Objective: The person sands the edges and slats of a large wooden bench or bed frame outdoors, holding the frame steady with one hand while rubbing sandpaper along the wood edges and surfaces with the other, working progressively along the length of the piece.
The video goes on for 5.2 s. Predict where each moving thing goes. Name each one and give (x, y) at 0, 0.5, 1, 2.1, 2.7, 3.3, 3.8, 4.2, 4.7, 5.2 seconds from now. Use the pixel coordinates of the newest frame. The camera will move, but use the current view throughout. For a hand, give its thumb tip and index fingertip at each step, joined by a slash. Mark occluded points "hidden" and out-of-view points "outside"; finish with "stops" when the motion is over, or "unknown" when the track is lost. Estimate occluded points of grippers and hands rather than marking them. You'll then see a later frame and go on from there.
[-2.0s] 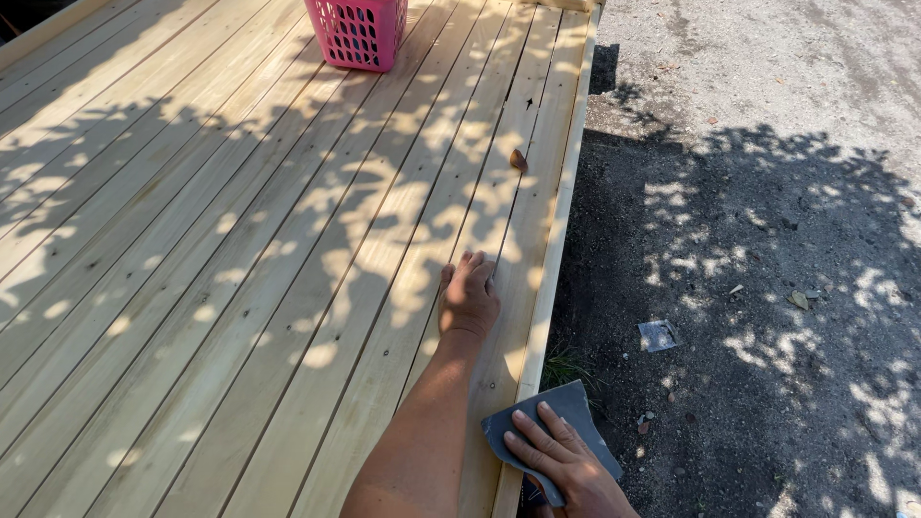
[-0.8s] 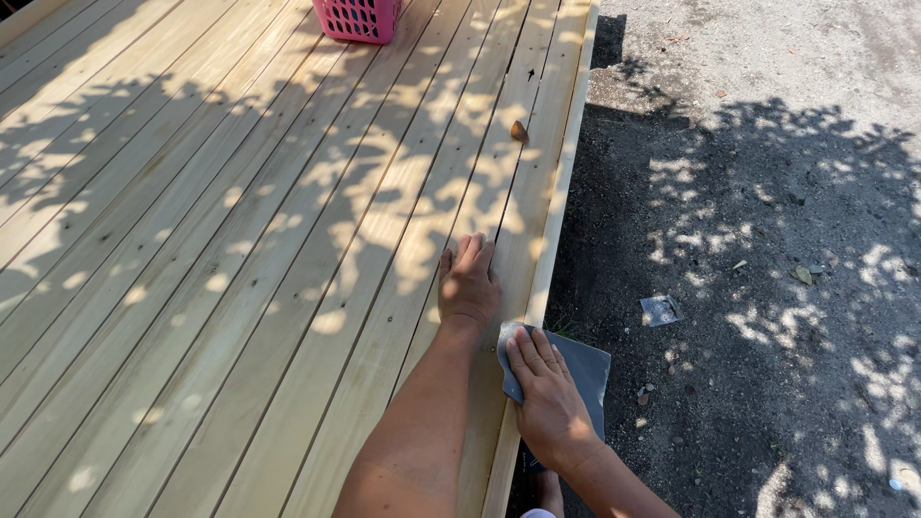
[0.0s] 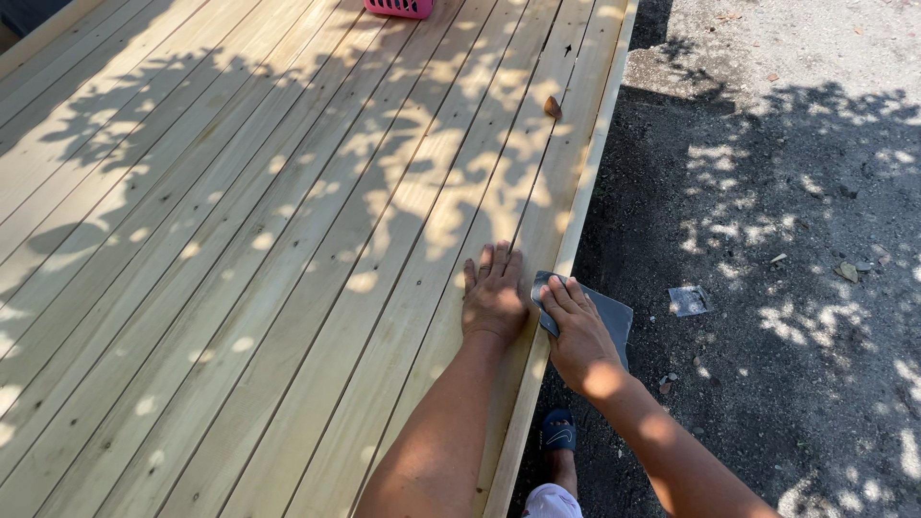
gray sandpaper sheet: (587, 314) (581, 346) (584, 371) (576, 337) (586, 334) (570, 296) (586, 246) (587, 253) (602, 199) (611, 174)
dry brown leaf: (553, 108) (553, 108) (553, 108) (553, 108) (553, 108) (553, 108) (553, 108) (553, 108) (553, 108) (596, 110)
left hand: (521, 283)/(514, 252) (515, 283)/(513, 254) (514, 284)/(513, 255) (512, 284)/(512, 256) (506, 291)/(511, 257) (511, 260)/(512, 232) (515, 214)/(511, 187) (520, 192)/(515, 165) (543, 176)/(550, 152) (537, 147)/(535, 125)
right hand: (550, 338)/(542, 298) (552, 362)/(538, 317) (549, 370)/(537, 325) (549, 363)/(533, 316) (558, 340)/(544, 301) (551, 311)/(536, 278) (568, 267)/(549, 236) (567, 267)/(547, 240) (578, 213)/(567, 185) (580, 199)/(573, 170)

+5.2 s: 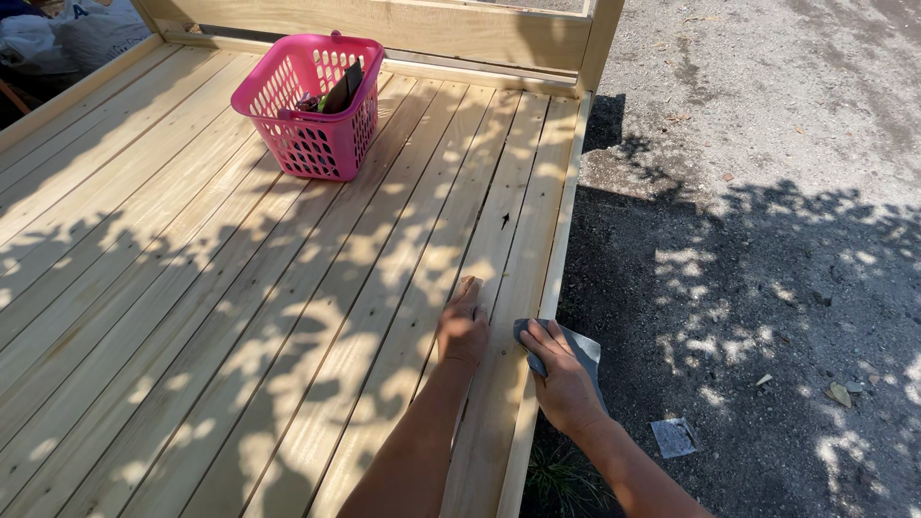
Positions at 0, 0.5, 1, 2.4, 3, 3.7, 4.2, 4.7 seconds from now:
gray sandpaper sheet: (564, 353) (568, 362) (559, 341) (549, 359) (512, 475) (557, 377) stops
dry brown leaf: (543, 291) (584, 285) hidden (628, 433) stops
left hand: (482, 306)/(479, 281) (534, 289)/(529, 251) (496, 311)/(491, 281) (494, 311)/(491, 282) (493, 328)/(487, 295) (496, 339)/(489, 304) stops
right hand: (531, 382)/(520, 346) (525, 390)/(511, 346) (532, 356)/(520, 321) (545, 375)/(544, 344) (503, 491)/(510, 447) (545, 377)/(521, 374) (542, 382)/(520, 384) (544, 383)/(519, 383)

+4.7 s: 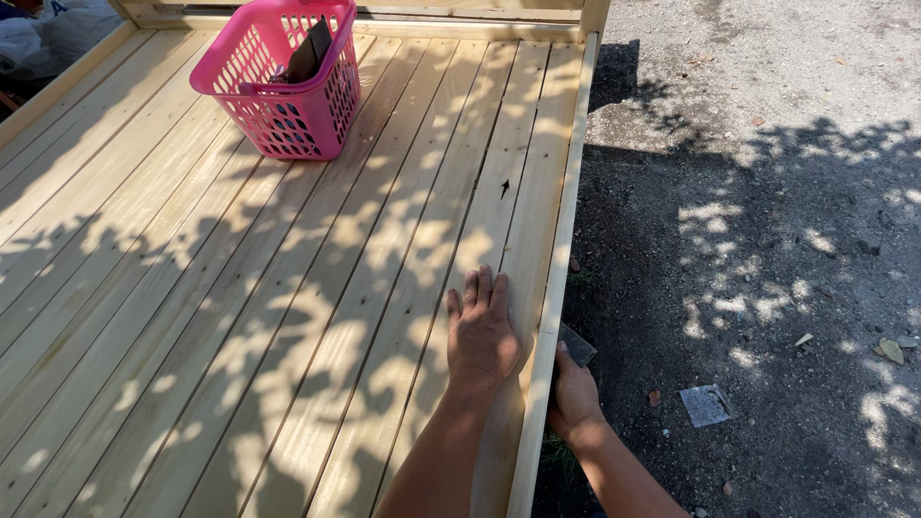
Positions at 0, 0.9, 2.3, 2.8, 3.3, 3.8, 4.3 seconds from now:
gray sandpaper sheet: (576, 347) (574, 353) (569, 380) outside outside outside outside
left hand: (508, 312)/(499, 276) (508, 312)/(498, 274) (505, 315)/(497, 276) (505, 310)/(496, 275) (516, 339)/(505, 303) (511, 363)/(501, 331) (518, 354)/(507, 321)
right hand: (559, 353)/(533, 354) (559, 362)/(537, 363) (559, 372)/(533, 378) (547, 445)/(536, 418) (528, 497)/(535, 452) outside/(533, 467) outside/(537, 488)

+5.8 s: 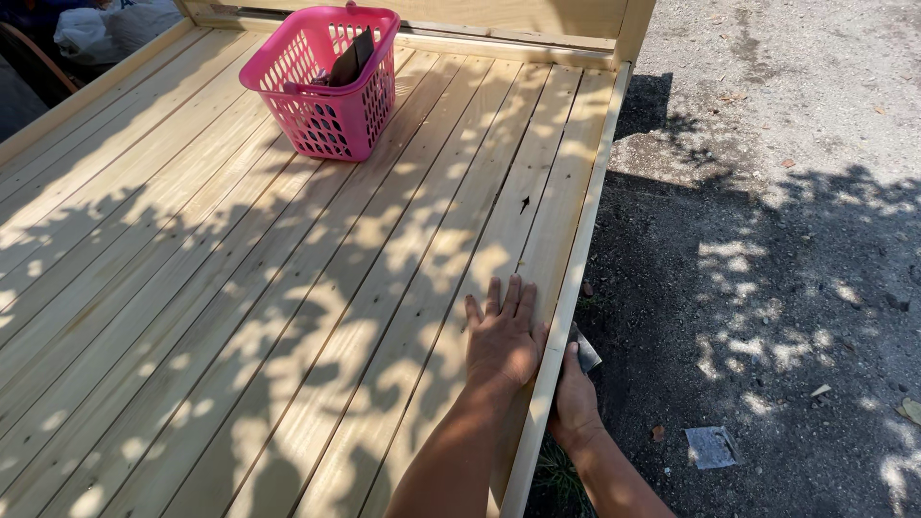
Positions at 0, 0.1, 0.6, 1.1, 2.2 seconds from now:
gray sandpaper sheet: (583, 350) (582, 380) (587, 362) (593, 336) (601, 279)
left hand: (544, 325)/(527, 284) (546, 316)/(531, 275) (557, 291)/(542, 254) (567, 258)/(553, 225) (572, 238)/(559, 208)
right hand: (570, 355)/(537, 355) (570, 377)/(548, 373) (579, 347)/(552, 354) (584, 328)/(556, 341) (592, 273)/(561, 283)

